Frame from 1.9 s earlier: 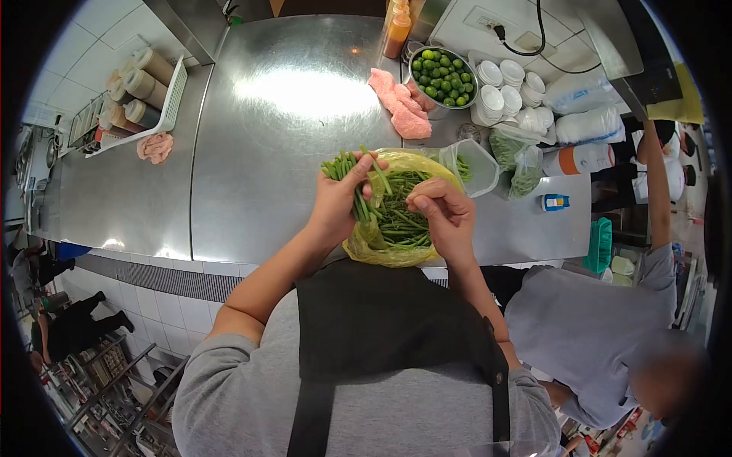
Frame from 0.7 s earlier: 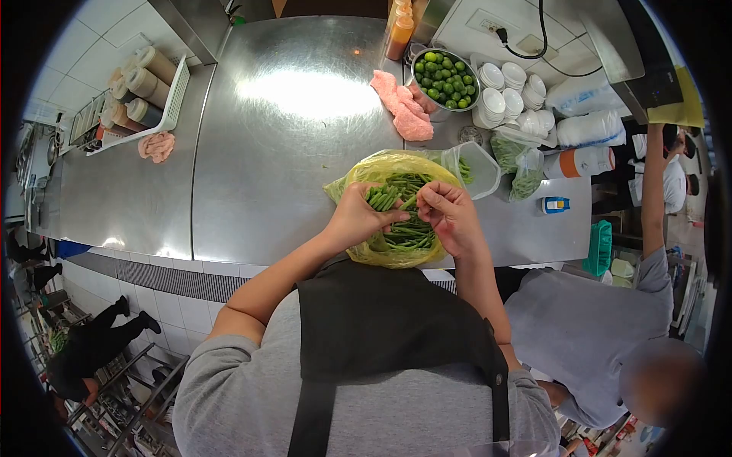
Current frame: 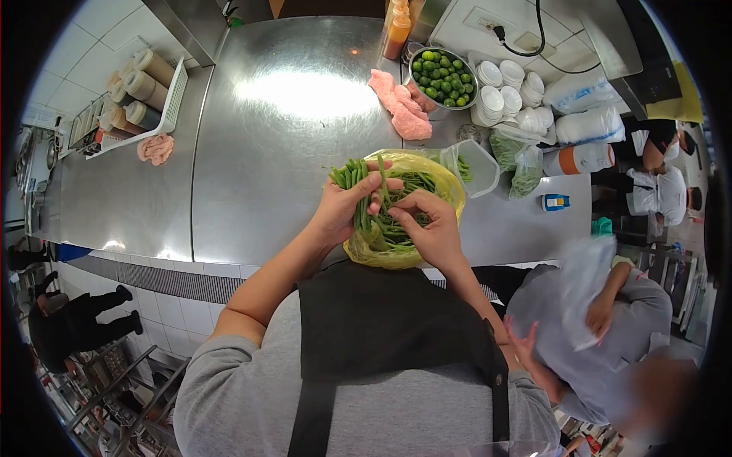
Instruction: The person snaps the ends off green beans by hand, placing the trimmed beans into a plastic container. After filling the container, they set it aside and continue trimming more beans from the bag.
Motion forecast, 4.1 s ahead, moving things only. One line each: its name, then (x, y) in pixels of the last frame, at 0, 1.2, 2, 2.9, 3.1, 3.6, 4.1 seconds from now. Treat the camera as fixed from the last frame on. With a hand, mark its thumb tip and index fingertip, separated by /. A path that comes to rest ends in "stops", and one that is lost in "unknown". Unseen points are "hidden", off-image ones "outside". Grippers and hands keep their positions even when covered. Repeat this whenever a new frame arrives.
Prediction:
left hand: (379, 175)/(385, 162) (378, 173)/(371, 170) (401, 196)/(393, 186) (379, 172)/(375, 167) (376, 169)/(371, 164) (400, 191)/(397, 184) (381, 174)/(382, 173)
right hand: (392, 214)/(398, 212) (413, 231)/(413, 226) (402, 214)/(405, 214) (395, 215)/(393, 216) (397, 221)/(402, 220) (418, 211)/(421, 212) (396, 244)/(395, 242)

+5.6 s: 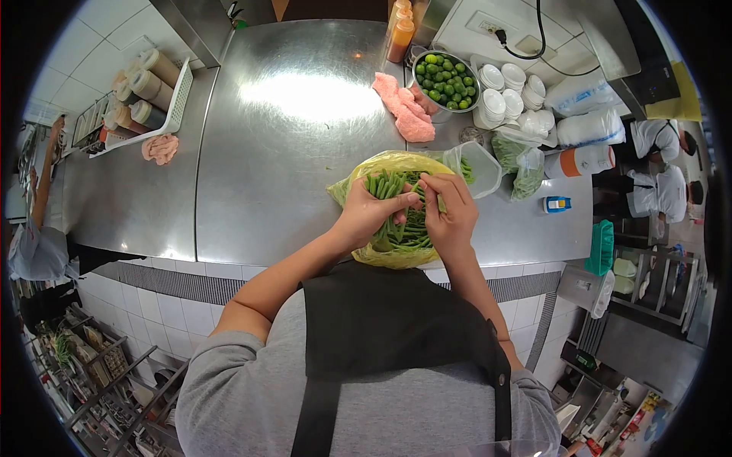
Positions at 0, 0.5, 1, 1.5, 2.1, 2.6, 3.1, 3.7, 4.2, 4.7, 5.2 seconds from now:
bunch of green beans: (387, 197) (358, 182) (361, 184) (357, 183) (370, 188) (379, 196) (372, 197) (354, 176) (368, 189) (373, 194) (384, 195)
left hand: (415, 194)/(411, 190) (377, 162)/(376, 159) (384, 172)/(381, 169) (367, 155)/(372, 158) (396, 196)/(391, 190) (409, 202)/(404, 193) (402, 200)/(398, 190) (382, 169)/(379, 160) (395, 183)/(394, 175) (393, 177)/(398, 173) (413, 208)/(406, 197)
right hand: (424, 185)/(424, 176) (429, 201)/(430, 195) (408, 214)/(415, 216) (396, 207)/(402, 196) (407, 204)/(415, 203) (427, 186)/(424, 195) (416, 186)/(424, 192) (402, 211)/(405, 211) (400, 232)/(397, 226) (410, 222)/(403, 211) (424, 187)/(424, 188)

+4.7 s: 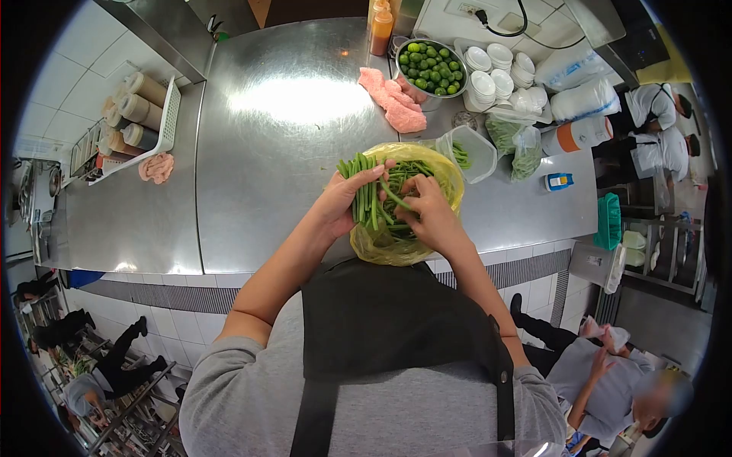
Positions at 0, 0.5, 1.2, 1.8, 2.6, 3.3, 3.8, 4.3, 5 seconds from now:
bunch of green beans: (366, 189) (378, 189) (352, 172) (360, 181) (366, 192) (394, 205) (359, 179) (367, 184) (368, 195)
left hand: (384, 170)/(390, 165) (407, 198)/(400, 189) (373, 157)/(369, 153) (374, 155)/(379, 159) (396, 189)/(393, 185) (416, 215)/(413, 208) (380, 164)/(379, 161) (389, 176)/(392, 172) (381, 178)/(383, 174)
right hand: (408, 214)/(399, 203) (417, 176)/(417, 178) (395, 207)/(396, 205) (452, 178)/(451, 176) (422, 211)/(428, 206) (428, 189)/(429, 188) (406, 202)/(408, 204) (401, 214)/(403, 210) (399, 235)/(400, 226)

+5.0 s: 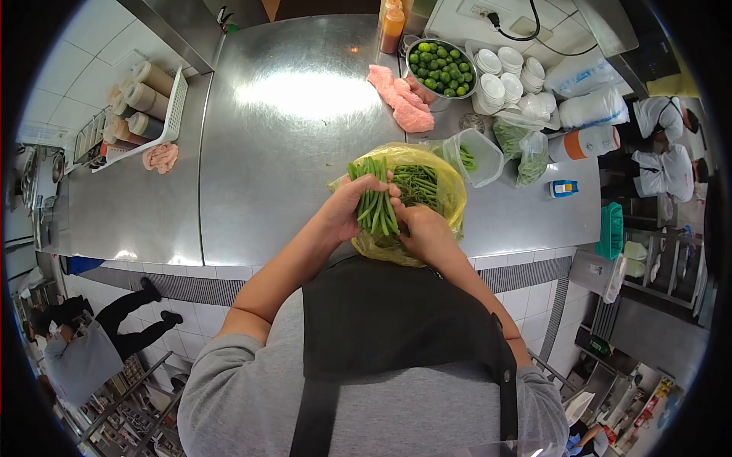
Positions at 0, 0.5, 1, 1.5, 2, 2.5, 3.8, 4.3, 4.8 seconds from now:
bunch of green beans: (373, 194) (381, 195) (383, 195) (390, 199) (351, 171) (353, 174) (386, 195) (399, 205) (369, 178)
left hand: (386, 178)/(389, 173) (412, 194)/(410, 189) (414, 199)/(408, 190) (414, 200)/(410, 192) (364, 147)/(363, 146) (375, 157)/(373, 153) (416, 210)/(410, 196) (420, 225)/(417, 213) (399, 173)/(394, 167)
right hand: (402, 235)/(403, 226) (413, 207)/(413, 203) (418, 193)/(417, 194) (419, 185)/(420, 182) (423, 197)/(423, 190) (410, 193)/(413, 187) (424, 200)/(428, 196) (430, 179)/(435, 178) (410, 198)/(410, 203)

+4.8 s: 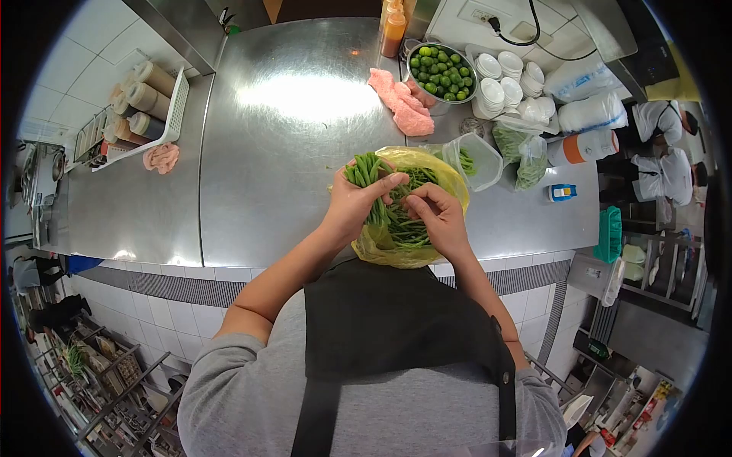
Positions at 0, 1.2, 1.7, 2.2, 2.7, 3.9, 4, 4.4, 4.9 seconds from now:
bunch of green beans: (369, 182) (387, 196) (383, 195) (354, 171) (355, 176) (376, 192) (377, 194) (380, 194) (364, 179)
left hand: (399, 176)/(394, 170) (410, 208)/(408, 195) (411, 200)/(404, 195) (380, 159)/(370, 154) (368, 157)/(369, 150) (408, 199)/(402, 188) (409, 205)/(402, 192) (412, 203)/(404, 186) (389, 168)/(380, 164)
right hand: (410, 201)/(410, 206) (417, 197)/(418, 193) (421, 186)/(421, 183) (394, 209)/(396, 204) (426, 194)/(421, 186) (408, 210)/(417, 210) (417, 198)/(423, 199) (427, 184)/(428, 180) (402, 211)/(405, 208)

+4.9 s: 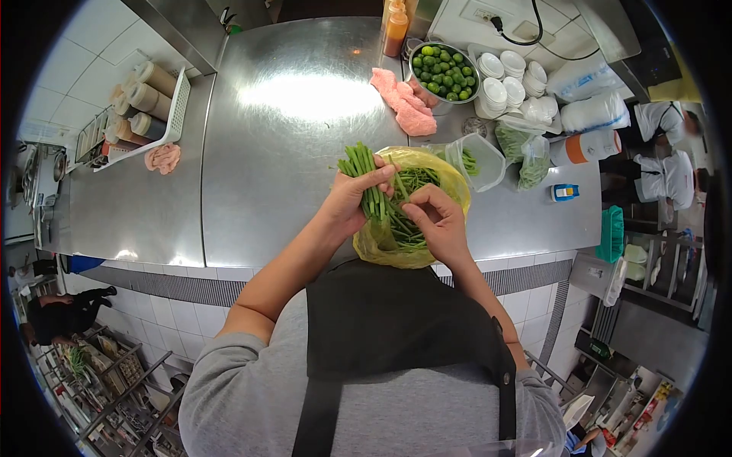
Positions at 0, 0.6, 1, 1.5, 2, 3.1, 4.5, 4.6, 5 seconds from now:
bunch of green beans: (367, 179) (379, 188) (356, 178) (380, 192) (386, 197) (364, 179) (374, 184) (359, 175) (365, 174)
left hand: (391, 169)/(383, 164) (394, 176)/(395, 165) (368, 159)/(373, 152) (412, 201)/(406, 188) (413, 204)/(408, 196) (382, 163)/(377, 158) (398, 174)/(397, 170) (375, 160)/(380, 163) (376, 156)/(381, 157)
right hand: (405, 212)/(408, 209) (415, 210)/(422, 214) (410, 229)/(417, 228) (415, 227)/(421, 227) (419, 205)/(425, 202) (426, 207)/(427, 202) (437, 199)/(437, 194) (446, 197)/(445, 188) (405, 212)/(405, 210)

